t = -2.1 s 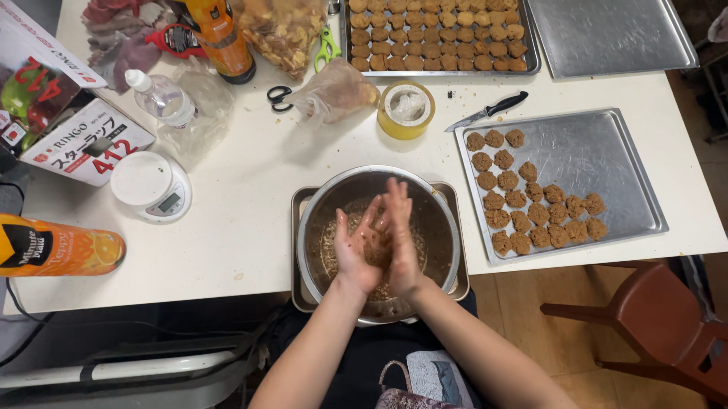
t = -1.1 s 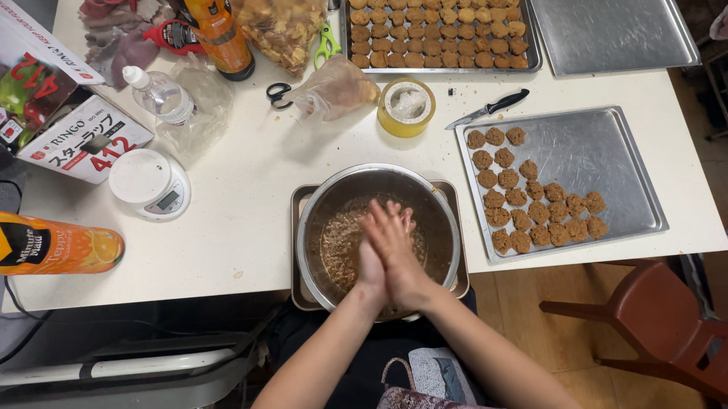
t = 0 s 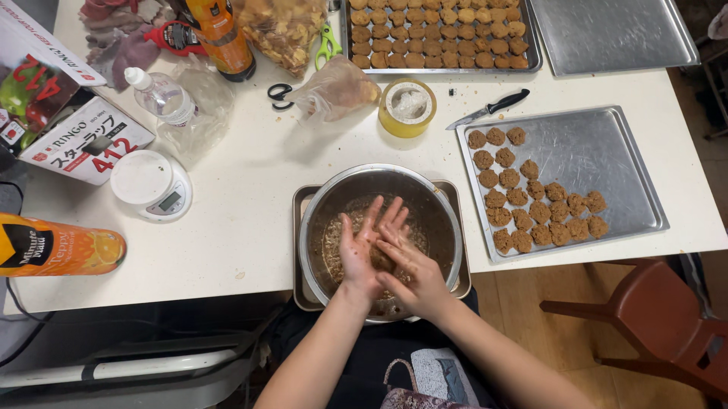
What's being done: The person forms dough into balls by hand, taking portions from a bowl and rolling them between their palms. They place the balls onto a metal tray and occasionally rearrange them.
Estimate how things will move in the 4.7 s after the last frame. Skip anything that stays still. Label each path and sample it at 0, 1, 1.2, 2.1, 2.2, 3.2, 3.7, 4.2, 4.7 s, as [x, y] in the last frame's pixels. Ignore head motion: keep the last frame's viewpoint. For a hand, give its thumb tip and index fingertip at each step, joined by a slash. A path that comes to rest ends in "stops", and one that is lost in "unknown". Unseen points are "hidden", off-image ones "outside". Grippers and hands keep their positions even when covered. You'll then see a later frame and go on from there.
brown dough ball: [381, 258] [413, 252] [414, 252] [403, 248] [389, 253] [391, 238] [381, 253] [380, 250] [377, 259]
left hand: [341, 216]/[382, 198] [350, 225]/[377, 217] [351, 225]/[377, 218] [364, 219]/[392, 215] [366, 220]/[400, 214] [373, 215]/[413, 206] [361, 215]/[397, 199] [345, 214]/[390, 193] [334, 217]/[390, 195]
right hand: [380, 274]/[380, 241] [421, 209]/[423, 237] [427, 205]/[424, 242] [411, 214]/[411, 242] [390, 234]/[388, 249] [399, 234]/[381, 190] [373, 282]/[349, 218] [406, 270]/[378, 199] [378, 272]/[374, 220]

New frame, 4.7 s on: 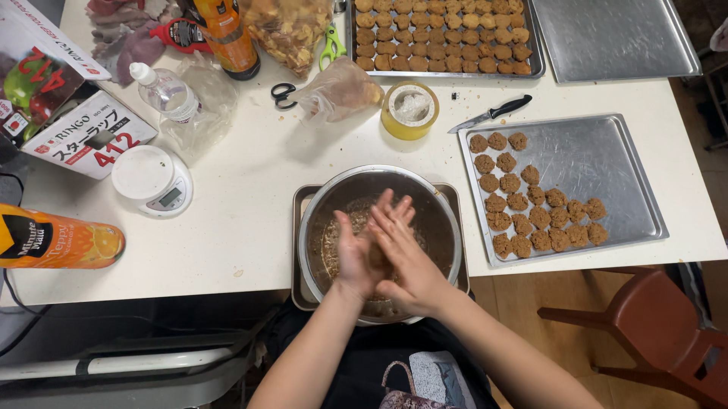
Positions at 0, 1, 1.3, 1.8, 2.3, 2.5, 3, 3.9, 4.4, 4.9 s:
brown dough ball: [377, 257] [365, 252] [349, 245] [346, 244] [345, 243] [345, 245] [349, 247] [365, 254] [367, 249] [371, 251]
left hand: [334, 214]/[391, 193] [319, 213]/[372, 193] [302, 212]/[347, 188] [299, 211]/[344, 187] [298, 210]/[342, 186] [297, 211]/[341, 187] [306, 212]/[347, 190] [328, 211]/[374, 193] [325, 207]/[374, 190] [328, 207]/[378, 189]
right hand: [377, 270]/[375, 218] [404, 205]/[400, 189] [384, 245]/[381, 221] [381, 268]/[379, 267] [411, 203]/[424, 228] [406, 205]/[419, 229] [399, 209]/[392, 221] [389, 291]/[365, 230] [411, 254]/[395, 220] [381, 267]/[382, 242]

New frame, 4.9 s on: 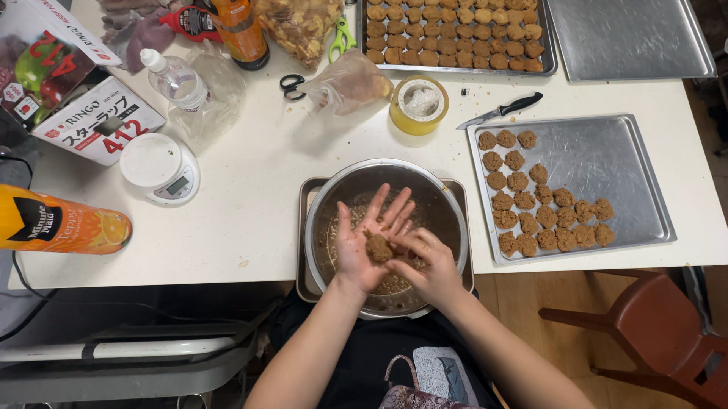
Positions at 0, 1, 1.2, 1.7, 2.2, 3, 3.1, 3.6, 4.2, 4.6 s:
brown dough ball: [379, 248] [378, 254] [377, 252] [375, 251] [380, 249] [384, 260] [387, 259] [382, 250] [393, 255] [422, 237]
left hand: [337, 202]/[388, 186] [347, 207]/[395, 190] [347, 211]/[393, 192] [337, 211]/[384, 194] [339, 196]/[400, 183] [354, 208]/[414, 205] [356, 206]/[417, 205] [336, 208]/[387, 184] [386, 209]/[384, 195] [365, 204]/[389, 194]
right hand: [389, 264]/[390, 239] [363, 281]/[360, 229] [360, 291]/[360, 217] [361, 294]/[360, 215] [419, 244]/[404, 206] [406, 276]/[394, 239] [404, 275]/[392, 240] [392, 274]/[388, 236] [400, 253]/[391, 234] [438, 234]/[423, 220]

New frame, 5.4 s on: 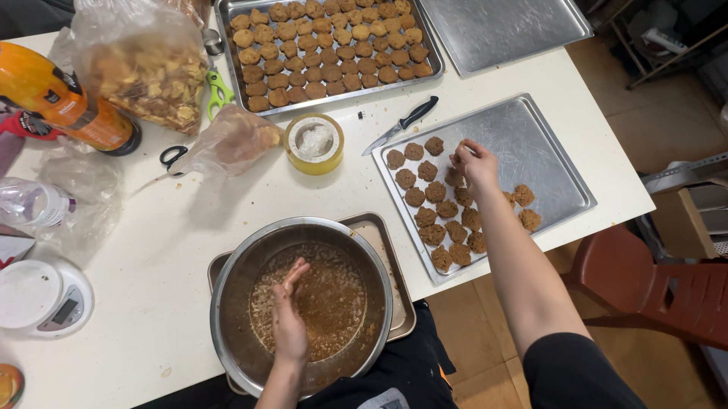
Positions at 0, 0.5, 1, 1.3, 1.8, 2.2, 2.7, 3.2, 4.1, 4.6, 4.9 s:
brown dough ball: [458, 160] [446, 161] [445, 162] [447, 161] [526, 231] stops
shallow metal tray partly filled with dough balls: [482, 185] [482, 185] [482, 185] [482, 185] [482, 185] [482, 185] [484, 186] [478, 186] [493, 206] [491, 204] [494, 218]
left hand: [274, 286]/[307, 266] [275, 285]/[308, 266] [276, 284]/[308, 264] [277, 282]/[311, 264] [302, 276]/[309, 257] [264, 288]/[270, 268] [302, 286]/[306, 270] [314, 284]/[317, 270] [323, 271]/[324, 257] [323, 272]/[324, 258] [317, 272]/[318, 257]
right hand: [462, 149]/[462, 143] [441, 163]/[443, 153] [458, 159]/[457, 150] [457, 169]/[452, 158] [426, 218]/[422, 208] [324, 293]/[320, 265] [464, 274]/[467, 263] [447, 277]/[456, 273] [415, 227]/[428, 224] [495, 283]/[503, 281] [457, 278]/[469, 286]

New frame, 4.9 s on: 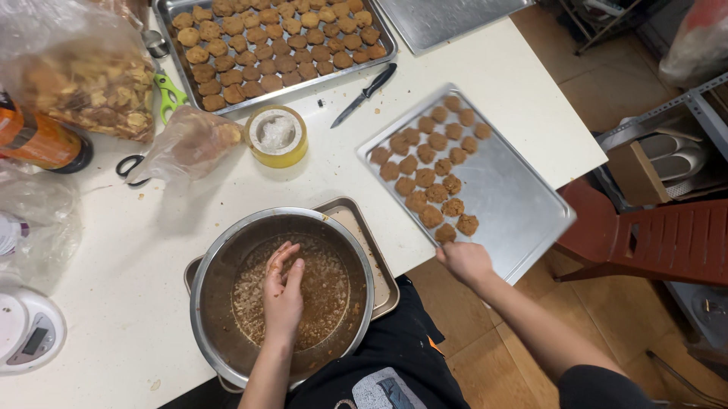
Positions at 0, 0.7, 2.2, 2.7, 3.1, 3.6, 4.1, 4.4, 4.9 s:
shallow metal tray partly filled with dough balls: [466, 189] [465, 188] [452, 175] [458, 186] stops
brown dough lump: hidden hidden hidden hidden hidden [311, 294] [299, 295] [303, 286] [305, 270]
left hand: [298, 262]/[298, 247] [302, 259]/[302, 244] [298, 264]/[297, 249] [281, 265]/[280, 254] [249, 268]/[248, 249] [253, 260]/[270, 246] [274, 264]/[298, 254] [278, 263]/[293, 273] [286, 259]/[302, 249]
right hand: [438, 251]/[451, 257] [430, 280]/[435, 270] [380, 233]/[391, 234] [339, 260]/[337, 257] [267, 273]/[269, 262] [294, 279]/[295, 290] [293, 308]/[282, 290] [308, 260]/[303, 247] [314, 248]/[294, 261]

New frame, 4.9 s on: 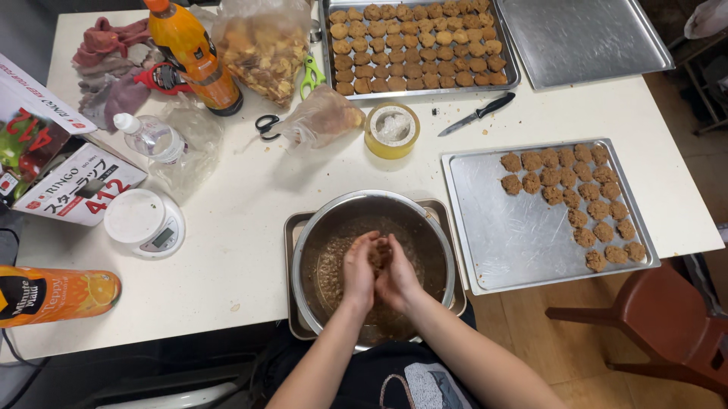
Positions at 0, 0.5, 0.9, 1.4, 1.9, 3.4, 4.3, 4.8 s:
brown dough lump: [379, 253] [391, 258] [385, 254] [387, 257] [370, 265] [370, 283] [387, 271] [375, 277]
left hand: [367, 238]/[381, 234] [356, 241]/[360, 226] [364, 240]/[377, 232] [367, 240]/[383, 233] [356, 233]/[373, 230] [334, 251]/[369, 239] [344, 245]/[365, 232] [348, 245]/[379, 237]
right hand: [392, 236]/[370, 243] [397, 230]/[394, 247] [394, 220]/[398, 247] [396, 228]/[405, 254] [357, 276]/[359, 248] [366, 276]/[360, 270] [392, 234]/[393, 263] [372, 270]/[370, 278]

